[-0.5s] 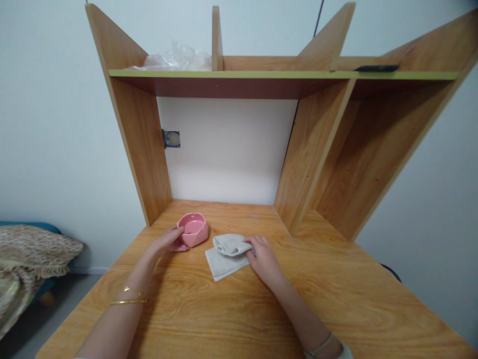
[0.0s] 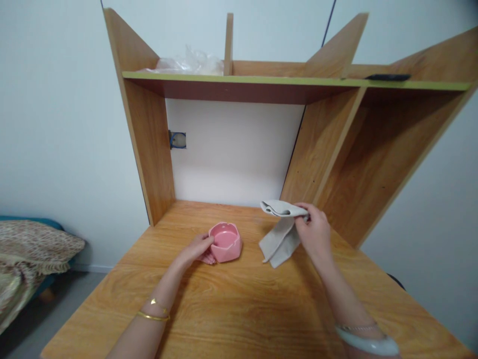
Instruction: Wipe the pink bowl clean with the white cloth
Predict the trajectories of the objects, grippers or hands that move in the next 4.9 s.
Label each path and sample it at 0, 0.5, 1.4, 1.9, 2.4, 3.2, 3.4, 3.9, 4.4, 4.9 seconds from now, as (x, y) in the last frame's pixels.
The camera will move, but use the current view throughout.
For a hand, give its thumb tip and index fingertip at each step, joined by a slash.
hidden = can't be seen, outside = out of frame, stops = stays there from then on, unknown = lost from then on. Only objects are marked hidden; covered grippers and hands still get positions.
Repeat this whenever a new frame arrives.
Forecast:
pink bowl: (225, 242) (224, 243) (231, 247) (235, 244) (234, 239) (234, 242) (235, 238) (237, 235) (234, 245) (235, 237)
white cloth: (282, 227) (250, 231) (257, 249) stops
left hand: (216, 240)/(218, 244) (214, 242)/(218, 244) (226, 249)/(224, 227) (232, 248)/(223, 225) (238, 253)/(225, 227) (235, 252)/(220, 223) (242, 256)/(218, 223) (244, 257)/(227, 232) (232, 260)/(223, 228) (230, 245)/(215, 220)
right hand: (297, 215)/(292, 208) (257, 230)/(249, 222) (242, 243)/(253, 224) (251, 240)/(255, 223) (247, 238)/(255, 223) (250, 242)/(258, 220) (250, 238)/(258, 221) (248, 237)/(253, 225) (246, 240)/(259, 221) (249, 238)/(251, 226)

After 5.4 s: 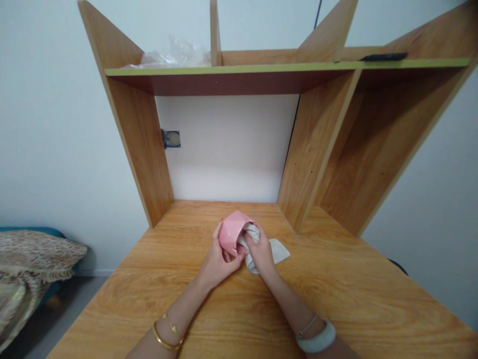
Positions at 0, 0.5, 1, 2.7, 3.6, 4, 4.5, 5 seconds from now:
pink bowl: (236, 232) (232, 250) (234, 231) (234, 232) (241, 228) (232, 237) (231, 244) (232, 231)
left hand: (242, 256)/(220, 222) (230, 259)/(225, 225) (236, 248)/(213, 219) (233, 249)/(219, 219) (241, 254)/(220, 222) (233, 251)/(220, 224) (226, 248)/(219, 221) (234, 248)/(216, 222)

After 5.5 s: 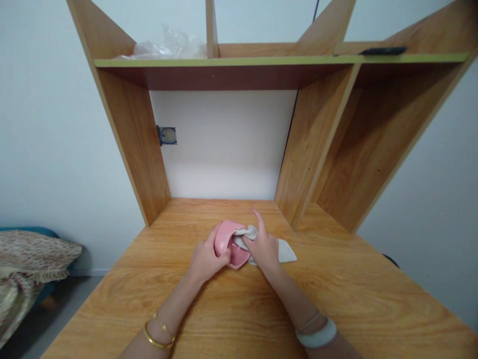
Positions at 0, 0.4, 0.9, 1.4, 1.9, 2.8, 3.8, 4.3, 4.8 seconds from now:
pink bowl: (232, 244) (224, 235) (214, 228) (223, 230) (237, 227) (280, 228) stops
white cloth: (257, 243) (257, 238) (255, 252) (249, 275) (249, 275) (250, 269) (221, 267) (254, 259) (240, 262)
left hand: (227, 249)/(222, 224) (215, 230)/(219, 238) (204, 226)/(211, 234) (215, 228)/(218, 232) (239, 247)/(226, 222) (235, 254)/(240, 240) (172, 226)/(178, 226) (206, 240)/(211, 240) (205, 241)/(209, 241)
right hand: (243, 233)/(255, 212) (250, 226)/(261, 212) (249, 236)/(250, 235) (238, 229)/(238, 222) (254, 228)/(247, 222) (294, 226)/(295, 223) (260, 273)/(264, 270) (285, 237)/(283, 229) (213, 258)/(217, 244)

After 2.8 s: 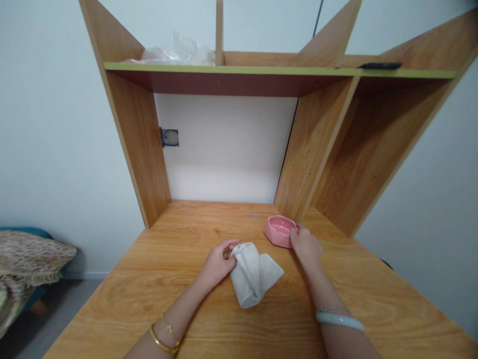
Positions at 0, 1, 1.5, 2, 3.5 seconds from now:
white cloth: (252, 273) (224, 271) (256, 263) (242, 265) (297, 264)
left hand: (237, 258)/(241, 243) (173, 228)/(179, 228) (207, 243)/(212, 243) (206, 244)/(210, 244) (216, 245)/(222, 234)
right hand: (294, 230)/(295, 227) (262, 277)/(266, 274) (286, 240)/(284, 233) (215, 261)/(219, 247) (225, 260)/(228, 241)

